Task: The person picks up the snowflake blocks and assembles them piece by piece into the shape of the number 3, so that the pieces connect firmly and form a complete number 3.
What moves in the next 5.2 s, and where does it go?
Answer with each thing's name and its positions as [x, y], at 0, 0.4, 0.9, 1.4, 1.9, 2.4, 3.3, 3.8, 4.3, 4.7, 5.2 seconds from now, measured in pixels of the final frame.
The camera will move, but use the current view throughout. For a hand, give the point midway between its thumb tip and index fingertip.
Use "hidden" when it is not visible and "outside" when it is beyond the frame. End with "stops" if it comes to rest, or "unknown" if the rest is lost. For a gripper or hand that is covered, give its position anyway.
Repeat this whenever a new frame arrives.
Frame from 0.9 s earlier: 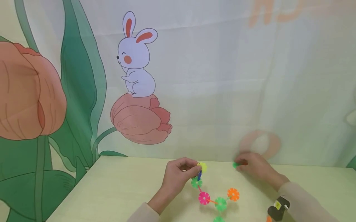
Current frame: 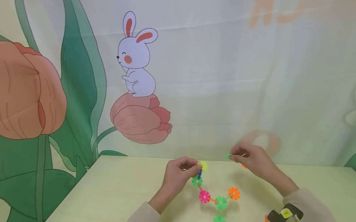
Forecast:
green snowflake block: [228, 156] [214, 161] [210, 163] [208, 164] stops
right hand: [226, 155] [214, 158] [211, 160] [210, 162] [209, 162] [207, 163] [245, 148] [239, 160] [238, 165] [237, 165] [240, 166]

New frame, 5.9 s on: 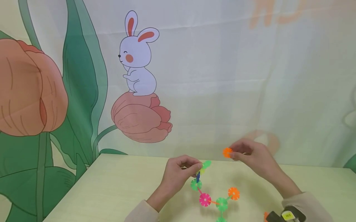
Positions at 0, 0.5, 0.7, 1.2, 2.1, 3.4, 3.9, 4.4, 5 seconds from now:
multicolored snowflake block chain: [222, 204] [223, 204] [223, 204] [223, 205] [232, 198] stops
green snowflake block: [207, 164] [207, 164] [207, 164] [207, 165] [205, 171] [202, 176] stops
orange snowflake block: [228, 152] [216, 158] [215, 158] [214, 158] [209, 163] [206, 168] stops
white snowflake block: [256, 167] [256, 167] [256, 167] [256, 167] [256, 167] [256, 167] [256, 166] [257, 167] [234, 151]
right hand: [226, 150] [216, 155] [215, 154] [213, 155] [208, 158] [256, 153] [248, 161] [249, 161] [232, 150]

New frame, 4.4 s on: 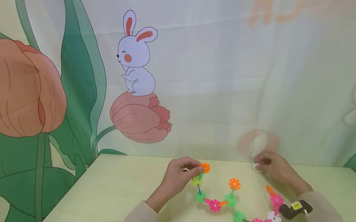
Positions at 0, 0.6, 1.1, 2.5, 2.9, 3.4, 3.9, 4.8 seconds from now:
multicolored snowflake block chain: [230, 200] [231, 199] [231, 199] [231, 200] [229, 198] [227, 197] [226, 194] [224, 179]
orange snowflake block: [205, 168] [205, 167] [205, 167] [204, 166] [202, 165] [201, 165] [200, 163] [194, 160]
white snowflake block: [256, 166] [233, 151] [217, 163] [211, 164] [210, 162] [208, 163] [207, 160] [201, 158]
left hand: [201, 164] [201, 164] [202, 164] [201, 163] [199, 162] [198, 161] [196, 160] [192, 157]
right hand: [249, 160] [232, 150] [217, 160] [211, 163] [222, 156] [252, 170] [257, 177] [249, 168]

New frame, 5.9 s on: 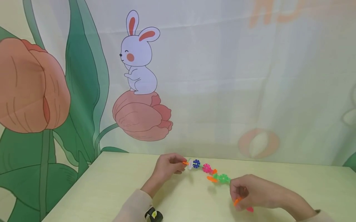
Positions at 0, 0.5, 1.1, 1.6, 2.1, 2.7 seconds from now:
multicolored snowflake block chain: [219, 178] [214, 179] [213, 180] [213, 180] [213, 186] [215, 188]
green snowflake block: hidden hidden [188, 162] [188, 163] [192, 164] [200, 163]
orange snowflake block: [185, 163] [185, 164] [184, 167] [183, 168] [187, 166] [195, 164]
right hand: [233, 198] [219, 200] [217, 186] [224, 173] [223, 179] [223, 186]

